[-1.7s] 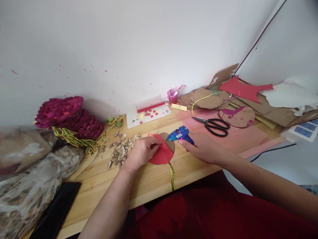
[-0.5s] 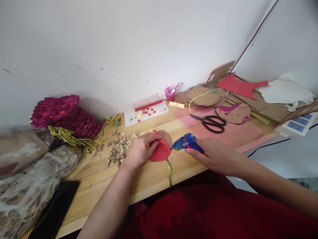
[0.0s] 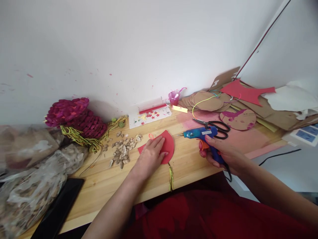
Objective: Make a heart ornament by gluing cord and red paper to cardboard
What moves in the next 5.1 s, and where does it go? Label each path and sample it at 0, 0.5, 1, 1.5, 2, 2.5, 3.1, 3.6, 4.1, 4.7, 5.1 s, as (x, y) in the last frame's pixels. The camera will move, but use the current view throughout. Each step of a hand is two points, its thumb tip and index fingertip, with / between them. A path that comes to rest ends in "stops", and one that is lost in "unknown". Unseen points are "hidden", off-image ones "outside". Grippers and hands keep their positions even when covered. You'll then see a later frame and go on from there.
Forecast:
blue hot glue gun: (205, 135) (202, 134) (203, 133) (203, 133) (193, 127) (186, 126) (186, 125) (177, 128) (176, 128) (179, 130) (177, 128)
left hand: (165, 150)/(166, 139) (166, 151)/(166, 139) (171, 169)/(175, 152) (164, 154)/(166, 143) (168, 152)/(166, 138) (167, 151)/(165, 157) (160, 141)/(164, 141) stops
right hand: (204, 136)/(201, 147) (201, 133)/(199, 142) (202, 133)/(199, 143) (203, 133)/(200, 143) (193, 129)/(186, 133) (187, 126)/(182, 130) (183, 129)/(182, 136) (176, 134)/(180, 141) (175, 133)/(178, 138) (178, 136)/(184, 144) (175, 134)/(179, 139)

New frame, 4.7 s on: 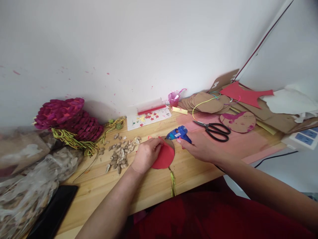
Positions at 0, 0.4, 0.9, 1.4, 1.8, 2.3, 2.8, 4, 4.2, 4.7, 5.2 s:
blue hot glue gun: (180, 133) (177, 131) (177, 132) (183, 136) (187, 141) (191, 145) (181, 130) (185, 135) (187, 137) (188, 137) (191, 142)
left hand: (159, 145)/(164, 145) (159, 145)/(163, 145) (159, 144)/(163, 145) (159, 145)/(163, 145) (159, 144)/(163, 144) (159, 144)/(163, 145) (159, 145)/(164, 142) (162, 145)/(166, 138) (163, 146)/(167, 137) (166, 146)/(171, 137) (167, 148)/(173, 141)
right hand: (179, 139)/(185, 147) (176, 136)/(180, 142) (176, 137)/(179, 142) (182, 143)/(188, 148) (187, 147)/(191, 151) (192, 152)/(198, 157) (181, 136)/(185, 144) (185, 141)/(192, 148) (186, 144)/(192, 149) (188, 144)/(191, 148) (192, 149)/(192, 151)

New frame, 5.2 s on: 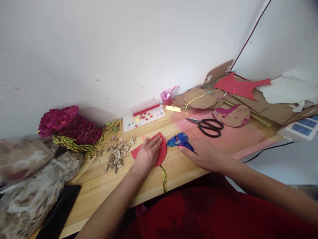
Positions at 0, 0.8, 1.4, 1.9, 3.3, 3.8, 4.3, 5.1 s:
blue hot glue gun: (180, 140) (196, 133) stops
left hand: (160, 147)/(165, 140) (163, 155)/(168, 145) (163, 149)/(161, 136) (162, 153)/(165, 142) (167, 170)/(171, 153) (168, 155)/(163, 138) (168, 153)/(159, 139) (167, 154)/(167, 140)
right hand: (180, 147)/(182, 149) (197, 132)/(195, 142) (199, 132)/(196, 142) stops

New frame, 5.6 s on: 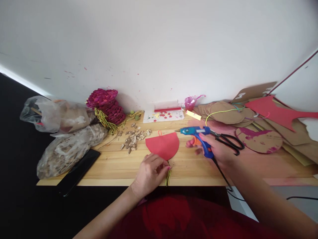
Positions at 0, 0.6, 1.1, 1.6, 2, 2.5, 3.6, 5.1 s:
blue hot glue gun: (199, 133) (194, 132) (209, 136) (201, 147) (206, 138) (208, 142) (195, 140) (178, 141)
red paper and cardboard ornament with cord: (163, 145) (170, 145) (171, 152) (172, 160) (171, 160) (171, 160) (170, 162) (170, 162)
left hand: (169, 166)/(167, 168) (161, 163)/(159, 152) (157, 154)/(159, 144) (156, 154)/(160, 147) (153, 153)/(158, 149) (167, 171)/(169, 159) (169, 157)/(176, 143) (164, 165)/(169, 159)
right hand: (196, 134)/(192, 135) (191, 135)/(187, 140) (208, 137)/(200, 136) (202, 149)/(195, 149) (205, 139)/(198, 136) (207, 144)/(198, 143) (198, 141)/(188, 150) (176, 146)/(184, 154)

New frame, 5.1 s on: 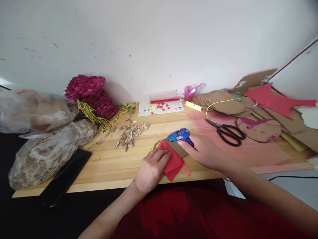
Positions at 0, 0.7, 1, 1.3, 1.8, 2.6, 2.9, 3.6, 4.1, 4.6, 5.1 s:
blue hot glue gun: (181, 135) (181, 135) (183, 136) (188, 138) (194, 144) (206, 151) (206, 152) (210, 137) (208, 136) stops
left hand: (167, 161)/(172, 155) (166, 161)/(172, 154) (166, 160)/(172, 154) (166, 159)/(172, 154) (164, 159)/(172, 152) (168, 157)/(170, 144) (171, 159)/(175, 149) (176, 165)/(185, 153) (177, 164)/(171, 143) (182, 174)/(182, 155) (182, 168)/(184, 151)
right hand: (180, 141)/(189, 149) (180, 140)/(186, 147) (182, 141)/(188, 149) (187, 144)/(195, 152) (194, 150)/(202, 158) (206, 159)/(213, 167) (206, 159)/(214, 167) (213, 138)/(207, 146) (208, 138)/(202, 142) stops

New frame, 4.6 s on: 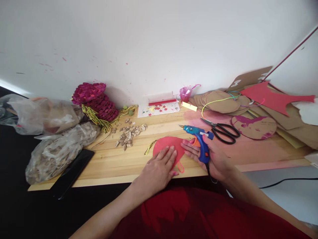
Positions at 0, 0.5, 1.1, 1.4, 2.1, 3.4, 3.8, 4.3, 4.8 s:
blue hot glue gun: (199, 134) (199, 134) (209, 130) (206, 129) (194, 130) (180, 132) (185, 134) (192, 139) (200, 145)
left hand: (176, 171)/(177, 153) (176, 165)/(179, 149) (171, 164)/(174, 148) (173, 163)/(169, 141) (168, 148)/(173, 146) (166, 153)/(171, 148) (166, 153)/(171, 148) (166, 153)/(171, 146) (167, 152)/(172, 145)
right hand: (200, 136)/(192, 140) (200, 137)/(193, 139) (213, 133)/(202, 136) (208, 131)/(198, 135) (195, 130)/(188, 140) (178, 137)/(185, 146) (183, 140)/(190, 147) (191, 144)/(201, 153) (199, 151)/(207, 159)

